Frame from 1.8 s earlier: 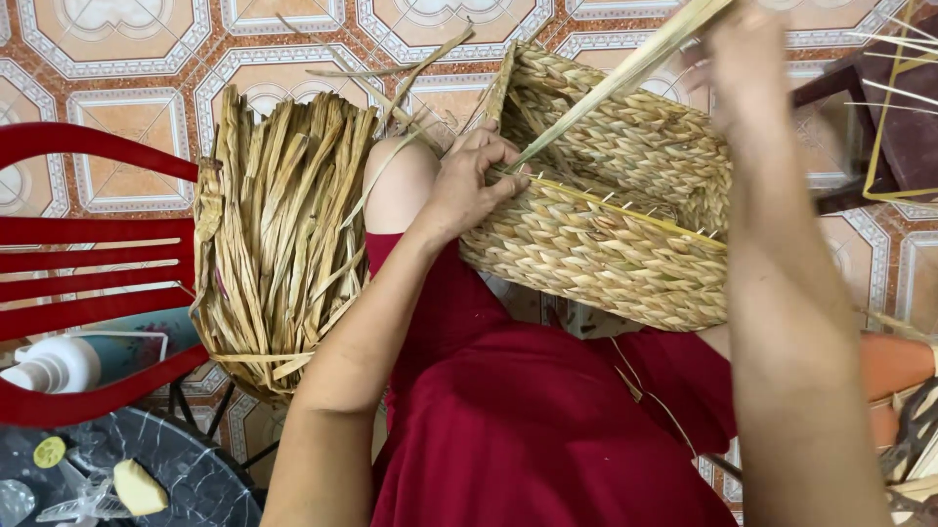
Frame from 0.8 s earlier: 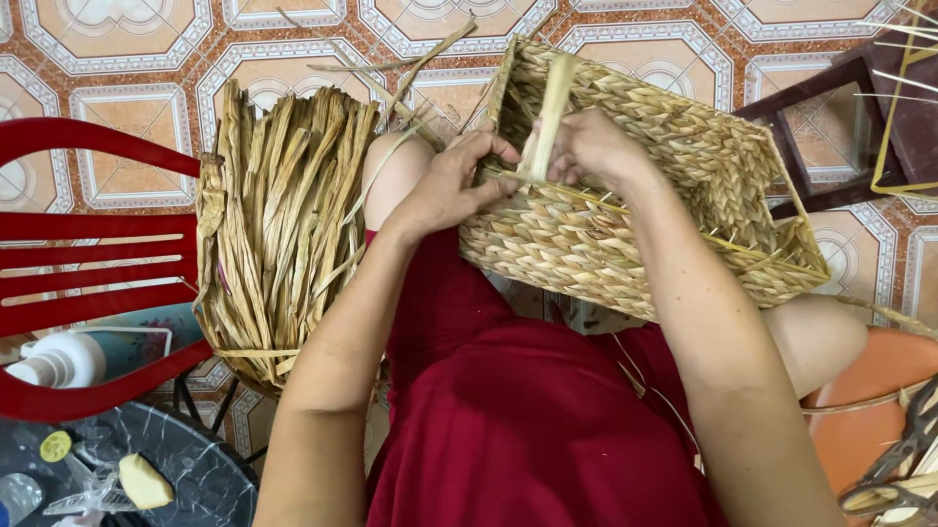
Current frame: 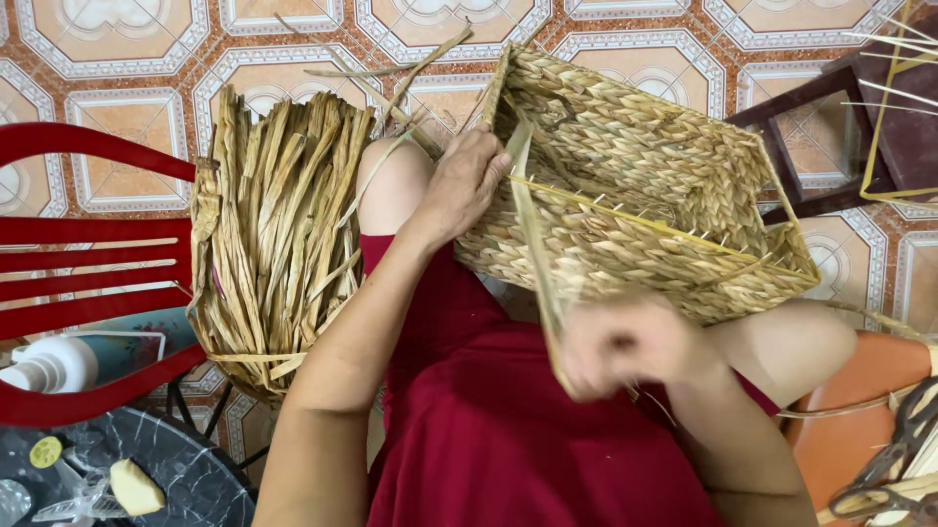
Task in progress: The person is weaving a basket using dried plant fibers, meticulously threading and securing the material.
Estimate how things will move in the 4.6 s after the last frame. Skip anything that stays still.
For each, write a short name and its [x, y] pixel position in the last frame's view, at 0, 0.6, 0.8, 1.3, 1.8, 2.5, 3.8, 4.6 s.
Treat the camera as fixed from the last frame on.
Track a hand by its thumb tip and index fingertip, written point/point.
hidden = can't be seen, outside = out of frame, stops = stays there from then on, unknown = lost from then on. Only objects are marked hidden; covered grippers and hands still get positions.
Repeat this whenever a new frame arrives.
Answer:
long flat dried fiber strip: [542, 278] [647, 325] [628, 353] [595, 81] [613, 83] [601, 62] [546, 90] [552, 126]
left hand: [509, 157]/[495, 163] [507, 164]/[507, 156] [506, 178]/[517, 165] [510, 189]/[514, 168] [517, 186]/[508, 176] [513, 188]/[507, 166] [512, 196]/[512, 162] [513, 167]/[512, 172]
right hand: [569, 329]/[564, 321] [601, 243]/[593, 233] [582, 295]/[560, 273] outside outside [619, 36]/[596, 61] [526, 139]/[524, 150] [515, 196]/[527, 185]

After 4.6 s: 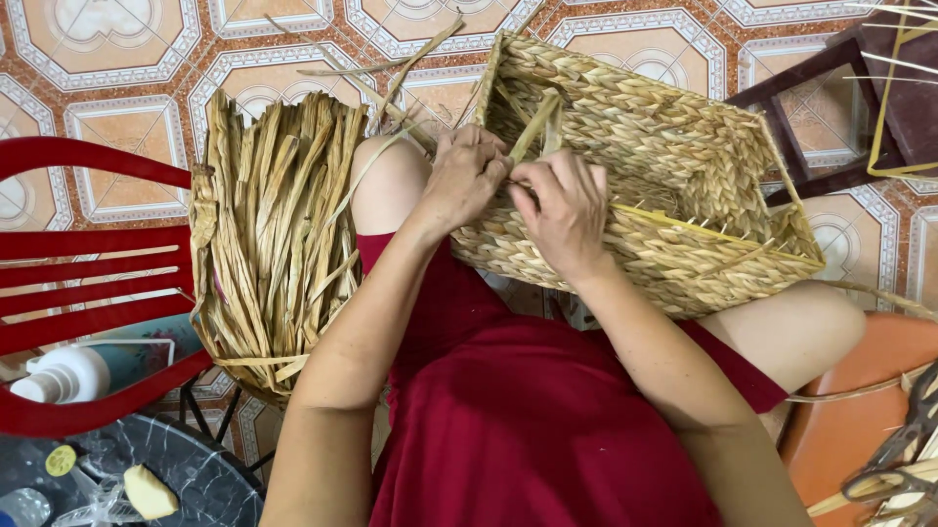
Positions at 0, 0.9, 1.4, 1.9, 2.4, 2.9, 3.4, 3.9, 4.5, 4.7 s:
long flat dried fiber strip: [542, 117] [550, 292] [630, 335] [529, 53] [604, 65] [582, 85] [570, 87] [562, 83] [559, 71] [543, 74]
left hand: [504, 161]/[504, 166] [506, 157]/[493, 159] [500, 174]/[509, 171] [517, 167]/[504, 178] [517, 188]/[513, 170] [522, 189]/[509, 164] [516, 188]/[507, 160] [518, 189]/[507, 160] [514, 168]/[502, 172] [513, 164]/[503, 167]
right hand: [508, 190]/[519, 178] [511, 238]/[506, 222] [593, 307]/[587, 298] outside outside [584, 86]/[569, 104] [571, 96]/[559, 117] [542, 136]/[536, 146] [548, 168]/[555, 164] [570, 164]/[571, 158]

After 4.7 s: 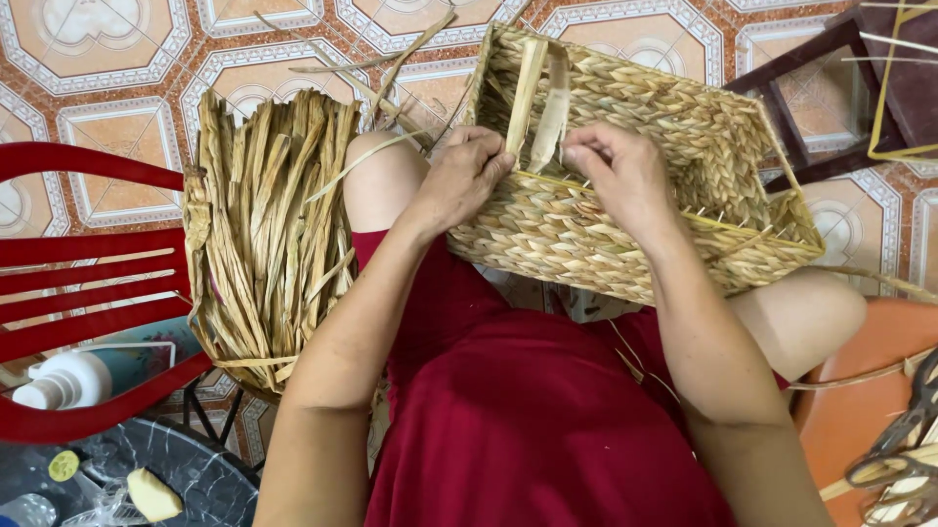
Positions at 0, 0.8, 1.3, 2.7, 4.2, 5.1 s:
woven rectangular basket: [632, 168] [633, 171] [632, 172] [633, 174] [635, 172] [655, 190]
long flat dried fiber strip: [539, 66] [554, 218] [524, 160] [525, 115] [576, 154] [682, 56]
left hand: [511, 159]/[501, 163] [511, 187]/[505, 163] [513, 194]/[507, 163] [506, 155]/[497, 161] [506, 177]/[517, 172] [628, 109]/[634, 125]
right hand: [569, 158]/[571, 152] [529, 164]/[529, 167] [533, 171]/[537, 160] [523, 223]/[526, 219] [615, 128]/[591, 127] [736, 25]/[739, 5]

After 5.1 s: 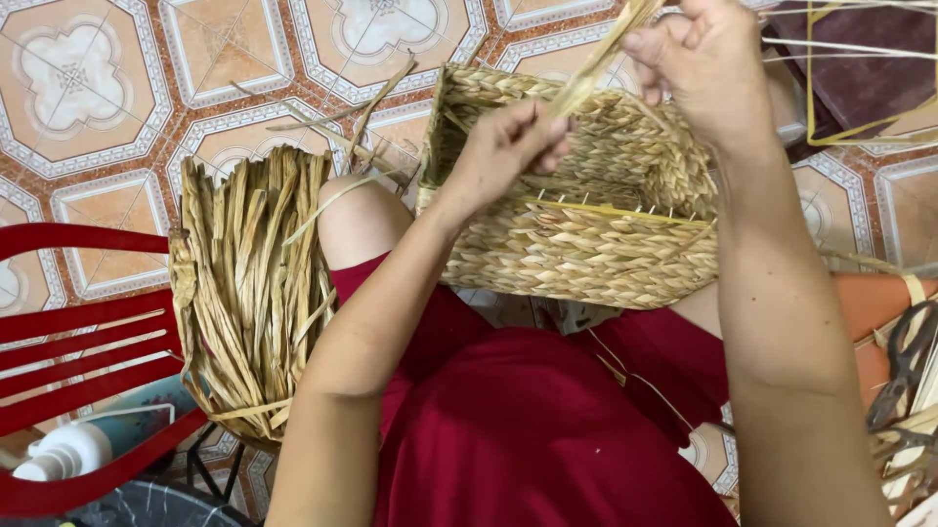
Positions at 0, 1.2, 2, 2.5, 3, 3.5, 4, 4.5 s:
long flat dried fiber strip: [594, 70] [432, 94] [644, 125] [575, 103] [531, 88] [507, 96] [494, 119] [486, 144]
left hand: [558, 122]/[567, 135] [440, 53]/[455, 45] [609, 168]/[602, 121] [491, 197]/[472, 185] [487, 200]/[475, 187] [481, 206]/[468, 181] [481, 203]/[468, 179] [479, 183]/[465, 186]
right hand: [631, 38]/[631, 22] [594, 303]/[605, 333] [557, 168]/[553, 172] unknown

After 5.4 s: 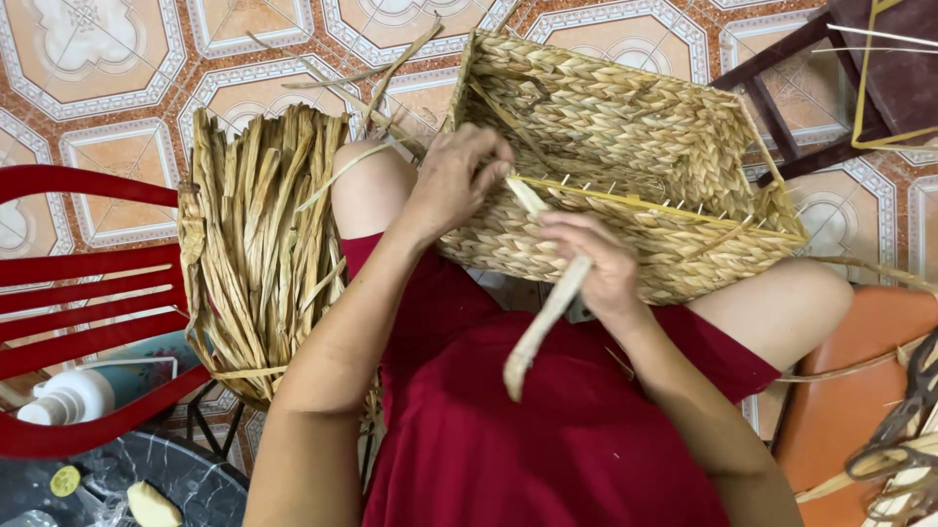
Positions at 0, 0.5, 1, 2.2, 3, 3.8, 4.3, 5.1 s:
long flat dried fiber strip: [564, 285] [538, 300] [557, 63] [540, 110] [556, 255] [581, 269] [572, 88] [569, 98]
left hand: [510, 170]/[502, 162] [493, 185]/[505, 179] [514, 160]/[503, 170] [516, 191]/[507, 163] [516, 172]/[502, 172] [505, 182]/[520, 174] [526, 166]/[522, 170] [525, 194]/[522, 172]
right hand: [549, 252]/[543, 239] [521, 259]/[510, 240] outside/[605, 12] [548, 127]/[539, 135] [588, 309]/[581, 297] [573, 262]/[563, 249] [588, 41]/[590, 20] [578, 86]/[563, 98]

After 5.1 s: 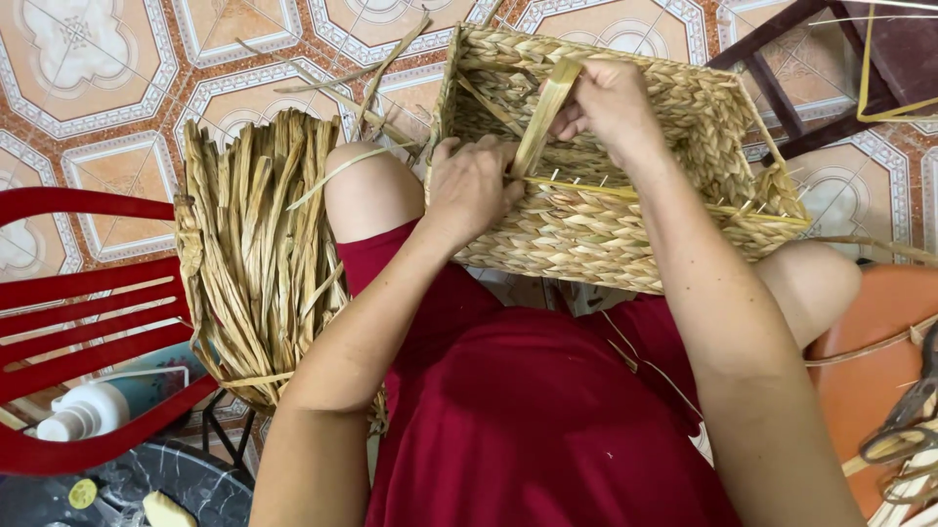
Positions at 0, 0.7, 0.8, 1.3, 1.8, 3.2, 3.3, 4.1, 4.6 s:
long flat dried fiber strip: [557, 88] [529, 114] [534, 119] [517, 250] [515, 258] [575, 84] [572, 86] [560, 100] [544, 120]
left hand: [518, 189]/[514, 167] [519, 170]/[508, 162] [522, 164]/[509, 166] [521, 162]/[500, 161] [520, 161]/[503, 161] [544, 181]/[528, 154] [538, 185]/[524, 165] [530, 187]/[520, 154] [527, 176]/[517, 161]
right hand: [566, 76]/[551, 89] [539, 131]/[539, 148] [553, 139]/[565, 125] [532, 297]/[530, 293] [533, 239]/[524, 229] [591, 64]/[578, 69] [586, 63]/[571, 64] [569, 78]/[557, 90] [577, 135]/[589, 121]

